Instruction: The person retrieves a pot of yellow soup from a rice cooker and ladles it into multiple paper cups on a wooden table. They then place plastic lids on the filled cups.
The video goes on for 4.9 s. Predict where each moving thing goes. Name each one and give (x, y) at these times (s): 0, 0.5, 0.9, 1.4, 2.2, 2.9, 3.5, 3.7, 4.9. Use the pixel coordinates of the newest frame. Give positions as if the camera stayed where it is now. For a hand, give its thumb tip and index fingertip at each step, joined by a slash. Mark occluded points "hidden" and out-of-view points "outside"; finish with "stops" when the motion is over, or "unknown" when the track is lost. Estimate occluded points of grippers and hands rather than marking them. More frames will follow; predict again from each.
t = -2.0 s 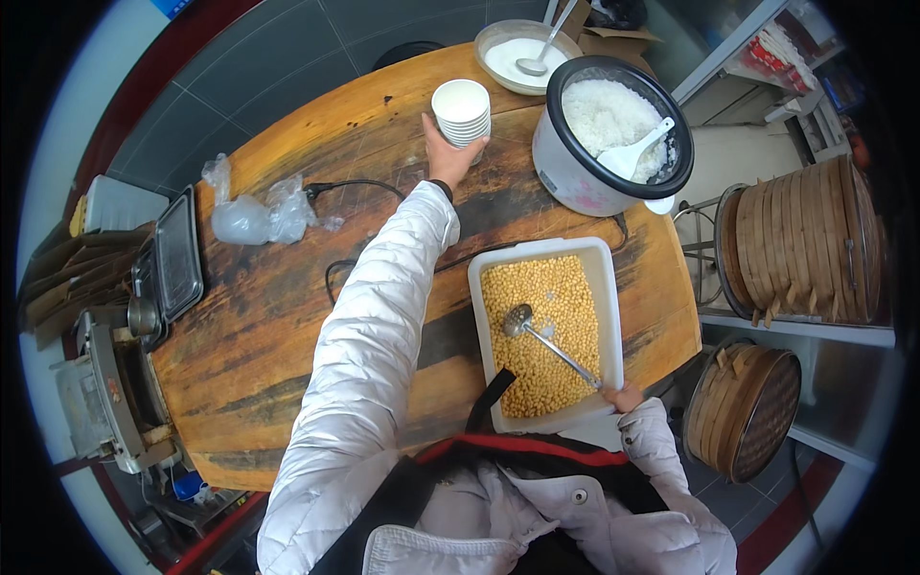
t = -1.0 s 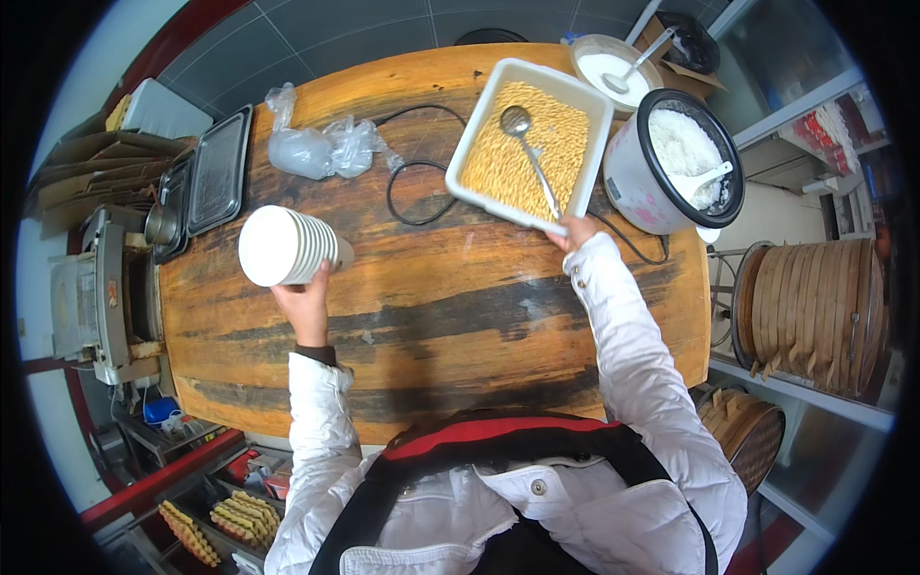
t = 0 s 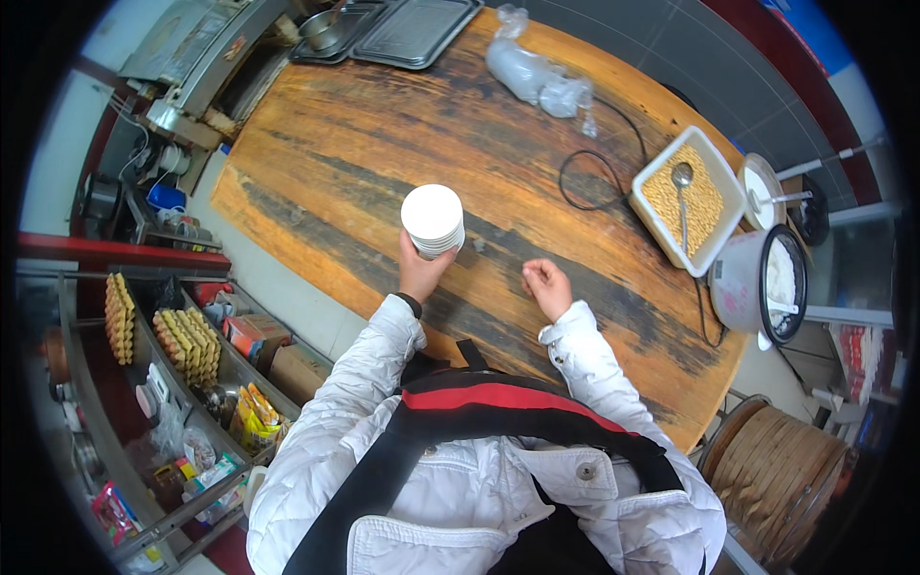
stack of white paper cups: (433, 221) (448, 202) (507, 215) (563, 231) (626, 277) hidden hidden hidden hidden
left hand: (454, 247)/(420, 220) (439, 227)/(417, 183) (471, 241)/(456, 189) (518, 252)/(529, 207) (316, 308)/(327, 305) (195, 247)/(200, 253) (159, 228)/(161, 225) (148, 217)/(152, 214) (93, 212)/(96, 212)
right hand: (524, 268)/(525, 267) (462, 204)/(465, 180) (528, 215)/(528, 204) (574, 236)/(575, 218) (675, 251)/(684, 258) (185, 242)/(190, 241) (141, 197)/(145, 198) (148, 188)/(151, 188) (85, 187)/(81, 193)

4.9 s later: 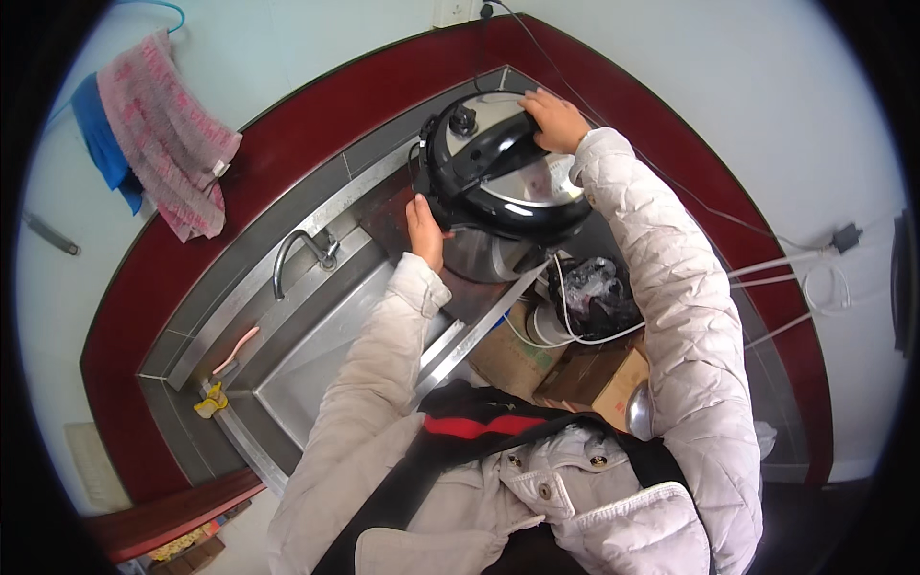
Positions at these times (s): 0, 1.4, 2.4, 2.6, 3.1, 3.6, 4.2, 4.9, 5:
black and silver cooker lid: (506, 158) (512, 155) (746, 363) (728, 354) (711, 351) (718, 344) hidden hidden hidden
left hand: (415, 198)/(426, 198) (411, 204)/(428, 212) (379, 202)/(385, 202) (372, 207)/(383, 206) (384, 268)/(370, 263) (399, 218)/(400, 213) (424, 180)/(423, 195) (431, 177)/(428, 185) (430, 167)/(423, 171)
right hand: (542, 126)/(527, 102) (530, 113)/(515, 97) (768, 374)/(776, 360) (744, 362)/(749, 346) (730, 346)/(736, 332) (728, 319)/(731, 312) (567, 136)/(577, 145) (555, 126)/(559, 131) (565, 112)/(561, 117)

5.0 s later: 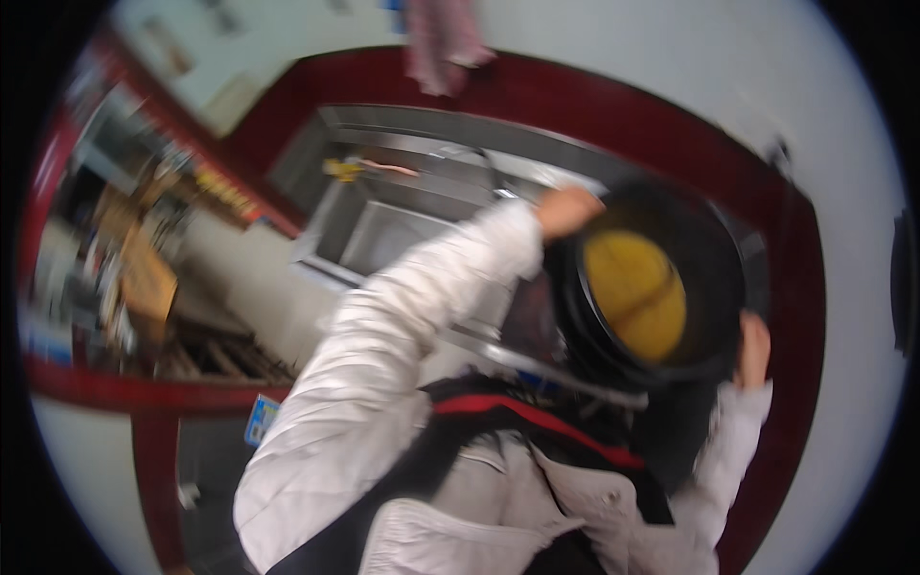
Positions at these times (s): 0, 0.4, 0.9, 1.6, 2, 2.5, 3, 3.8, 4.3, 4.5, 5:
black inner pot of yellow soup: (654, 285) (692, 259) (428, 209) (208, 283) (178, 265) (156, 239) (138, 252) (130, 293) (120, 294) stops
left hand: (596, 215)/(593, 212) (605, 93)/(608, 107) (251, 68)/(275, 63) (173, 300)/(175, 308) (154, 296)/(153, 306) (136, 265)/(137, 269) (125, 278)/(126, 280) (125, 307)/(128, 306) (123, 307)/(126, 304) (121, 304)/(125, 300) (114, 270)/(115, 273)
right hand: (747, 317)/(741, 316) (849, 261)/(831, 273) outside/(727, 79) (239, 227)/(243, 231) (191, 219)/(197, 217) (164, 202)/(166, 201) (138, 221)/(141, 218) (124, 277)/(125, 275) (112, 273)/(114, 274) (122, 266)/(122, 268) (120, 269)/(120, 270)

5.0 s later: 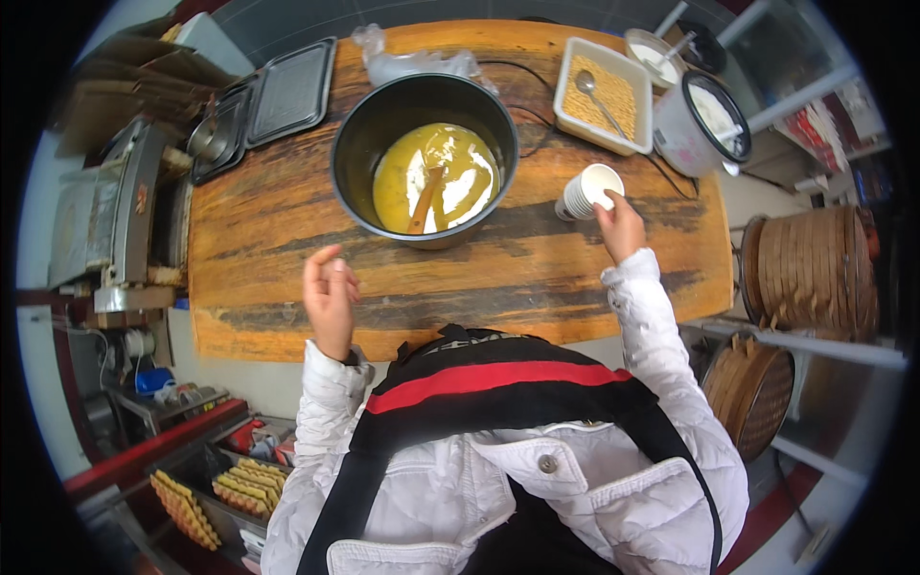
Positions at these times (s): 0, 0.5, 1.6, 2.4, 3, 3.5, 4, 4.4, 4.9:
long steel ladle: hidden hidden hidden hidden hidden hidden hidden outside (581, 399)
left hand: (334, 259)/(337, 246) (346, 268)/(351, 257) (420, 394)/(411, 387) (424, 384)/(418, 381) (419, 378)/(416, 376) (410, 412)/(404, 413) (300, 549)/(292, 544) (446, 565)/outside (564, 434)/(551, 428)
right hand: (599, 203)/(604, 196) (436, 167)/(440, 163) outside unknown

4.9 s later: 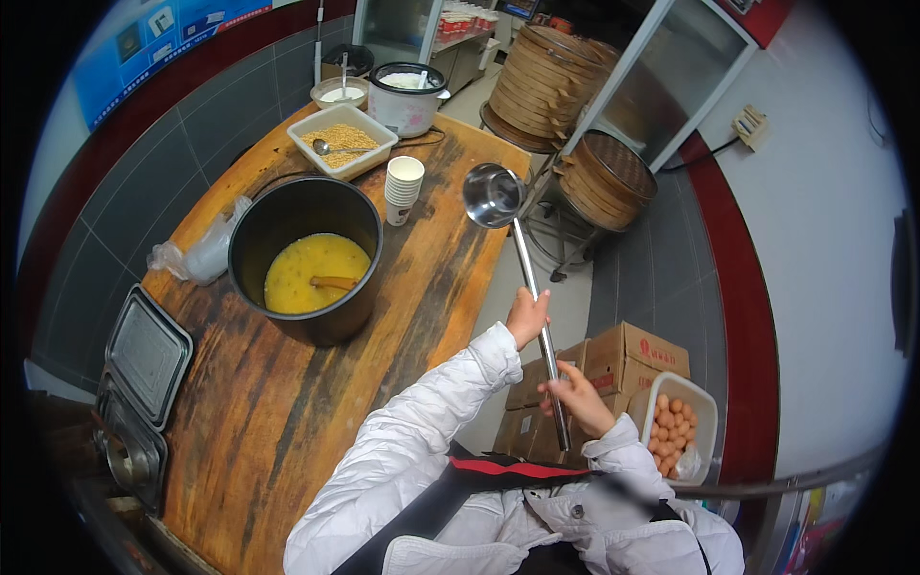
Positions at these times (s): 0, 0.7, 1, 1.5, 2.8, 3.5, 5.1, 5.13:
long steel ladle: (525, 266) (497, 145) (448, 134) (327, 175) (315, 224) (344, 238) (344, 165) (344, 166)
white paper cup: hidden (386, 187) (387, 183) (471, 297) (414, 363) (330, 364) (237, 272) (237, 272)
left hand: (547, 289)/(539, 302) (378, 189)/(369, 195) (376, 177)/(371, 183) (449, 296)/(441, 298) (457, 377)/(379, 360) (371, 358)/(297, 371) (269, 255)/(211, 278) (270, 255)/(212, 278)
right hand: (553, 383)/(553, 369) (524, 203)/(527, 205) (504, 184)/(506, 185) (447, 161)/(435, 157) (360, 174)/(347, 173) (401, 181)/(414, 177) (487, 145)/(455, 143) (487, 145)/(455, 143)

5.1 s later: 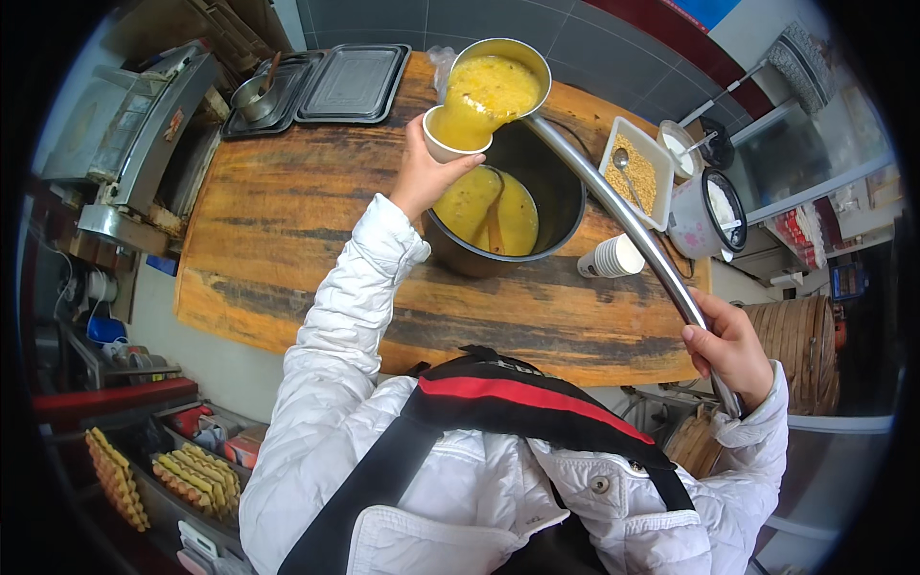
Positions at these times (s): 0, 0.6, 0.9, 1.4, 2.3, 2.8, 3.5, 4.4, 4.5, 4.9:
long steel ladle: (601, 190) (603, 180) (600, 179) (598, 180) (559, 228) (547, 227) (563, 223) (563, 223) (563, 223) (530, 209)
white paper cup: (456, 135) (452, 135) (449, 136) (443, 136) (341, 188) (347, 201) stops
white paper cup: hidden hidden hidden hidden hidden hidden (629, 253) (615, 147) (578, 138) (398, 189)
left hand: (480, 158)/(434, 113) (479, 158)/(432, 115) (479, 158)/(428, 114) (475, 158)/(423, 115) (368, 197)/(324, 182) (371, 211)/(329, 202) (362, 263)/(338, 248) (638, 194)/(624, 117) (602, 187)/(583, 113) (429, 214)/(390, 169)
right hand: (686, 333)/(676, 296) (682, 335)/(681, 293) (678, 335)/(680, 292) (673, 342)/(676, 299) (633, 316)/(623, 309) (616, 286)/(610, 281) (644, 275)/(643, 271) (660, 191)/(649, 173) (642, 192)/(634, 159) (597, 258)/(594, 236)

